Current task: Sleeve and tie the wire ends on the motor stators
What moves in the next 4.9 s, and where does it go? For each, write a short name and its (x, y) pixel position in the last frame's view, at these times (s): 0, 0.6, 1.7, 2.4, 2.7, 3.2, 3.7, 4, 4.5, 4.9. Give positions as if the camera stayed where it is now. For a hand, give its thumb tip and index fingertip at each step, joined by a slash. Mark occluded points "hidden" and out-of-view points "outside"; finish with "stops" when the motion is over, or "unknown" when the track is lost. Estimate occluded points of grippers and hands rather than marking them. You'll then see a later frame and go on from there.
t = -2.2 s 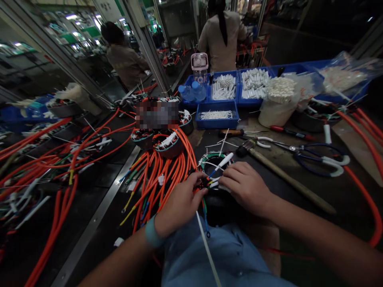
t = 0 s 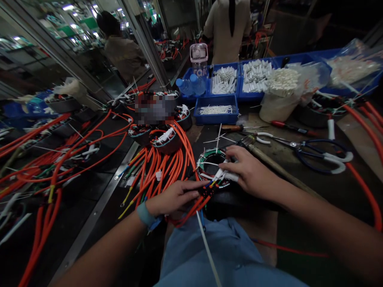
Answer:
white cable tie: (208, 249) (208, 249) (208, 249) (237, 203) (243, 205) (239, 205) (242, 205) (231, 190) (228, 181) (229, 188)
left hand: (198, 193)/(211, 183) (222, 184)/(220, 176) (214, 178)/(222, 172) (220, 180)/(223, 175) (221, 181)/(224, 173) (221, 181)/(225, 173) (221, 181)/(225, 173) (221, 181)/(223, 177) (220, 181)/(224, 168) (220, 184)/(230, 175)
right hand: (229, 171)/(219, 170) (224, 181)/(218, 169) (286, 91)/(284, 83) (305, 261)/(278, 238) (283, 254)/(268, 238) (272, 247)/(256, 231) (278, 252)/(262, 238) (242, 204)/(230, 200) (234, 191)/(228, 189) (234, 196)/(234, 189)

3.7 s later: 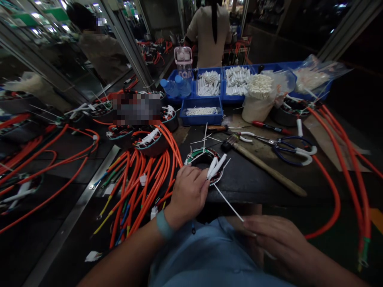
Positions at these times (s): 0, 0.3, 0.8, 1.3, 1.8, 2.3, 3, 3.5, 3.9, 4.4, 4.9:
white cable tie: (229, 203) (218, 189) (216, 181) (216, 187) (215, 185) (213, 180) hidden hidden hidden hidden hidden
left hand: (208, 181)/(212, 173) (208, 181)/(211, 177) (207, 181)/(211, 168) (208, 183)/(217, 173) (208, 183)/(216, 173) (207, 184)/(212, 172) (214, 187)/(206, 181) (202, 203)/(204, 179) (199, 196)/(204, 179) (201, 185)/(210, 175) (201, 187)/(206, 170)
right hand: (263, 244)/(248, 232) (229, 202)/(217, 198) (221, 189)/(215, 188) (222, 195)/(221, 188) (221, 194)/(220, 187) (213, 188)/(217, 189) (202, 165)/(207, 170) (196, 213)/(198, 206) (204, 216)/(202, 206) (259, 118)/(257, 112) (267, 107)/(266, 101)

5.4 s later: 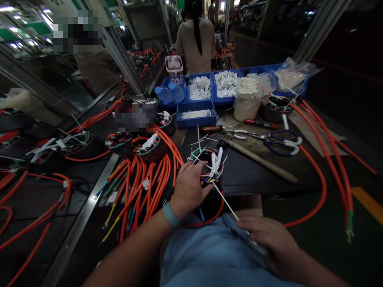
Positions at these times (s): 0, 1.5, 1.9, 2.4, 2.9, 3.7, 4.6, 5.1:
left hand: (212, 183)/(208, 163) (205, 186)/(210, 174) (208, 187)/(207, 181) (211, 189)/(208, 176) (205, 184)/(213, 169) (209, 183)/(210, 183) (211, 190)/(209, 180) (210, 183)/(211, 171)
right hand: (256, 247)/(246, 242) (211, 185)/(215, 187) (204, 172)/(210, 175) (204, 165)/(206, 168) (223, 174)/(214, 172) (228, 187)/(222, 182) (213, 177)/(209, 179) (219, 103)/(218, 105)

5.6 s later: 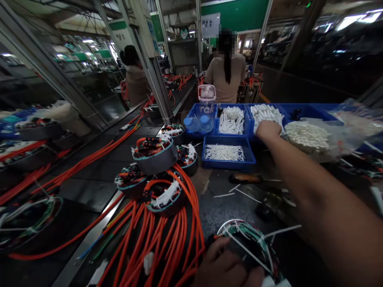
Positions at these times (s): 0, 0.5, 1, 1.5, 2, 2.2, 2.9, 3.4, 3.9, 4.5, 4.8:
stator with green wires and orange cables: (242, 254) (254, 269) (257, 279) (255, 273) (255, 276) (254, 272) (250, 261) (263, 278) (266, 281) stops
left hand: (258, 278)/(262, 274) outside/(268, 276) outside/(263, 279) outside/(266, 280) outside outside outside outside outside outside outside/(279, 279)
right hand: (261, 129)/(263, 128) outside/(327, 283) outside outside outside/(269, 274) outside/(269, 284) outside outside outside outside outside

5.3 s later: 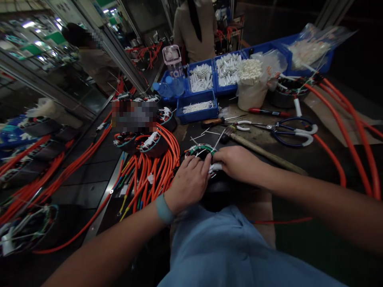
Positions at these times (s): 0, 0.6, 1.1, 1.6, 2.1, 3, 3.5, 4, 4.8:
white cable tie: hidden hidden hidden hidden (231, 194) (230, 198) (233, 195) (221, 161) (222, 159)
left hand: (211, 175)/(212, 157) (211, 175)/(208, 170) (204, 176)/(210, 161) (205, 175)/(212, 159) (207, 174)/(213, 159) (208, 173)/(213, 159) (208, 173)/(213, 159) (208, 174)/(211, 156) (209, 175)/(217, 166)

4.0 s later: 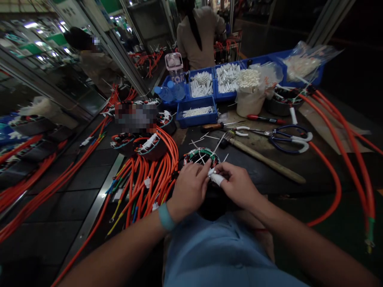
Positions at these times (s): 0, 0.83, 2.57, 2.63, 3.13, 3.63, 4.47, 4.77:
stator with orange cables and white sleeves: hidden hidden outside outside (37, 268) (43, 258) (196, 131) (196, 131)
left hand: (207, 178)/(211, 160) (208, 179)/(217, 170) outside outside outside/(24, 282) (2, 262)/(41, 250) (154, 132)/(159, 129) (132, 236)/(133, 212)
right hand: (216, 177)/(212, 174) (213, 178)/(220, 177) (145, 222)/(124, 225) (124, 239)/(108, 245) (156, 210)/(141, 210) (218, 188)/(189, 176) (214, 197)/(191, 180) (204, 166)/(189, 162)

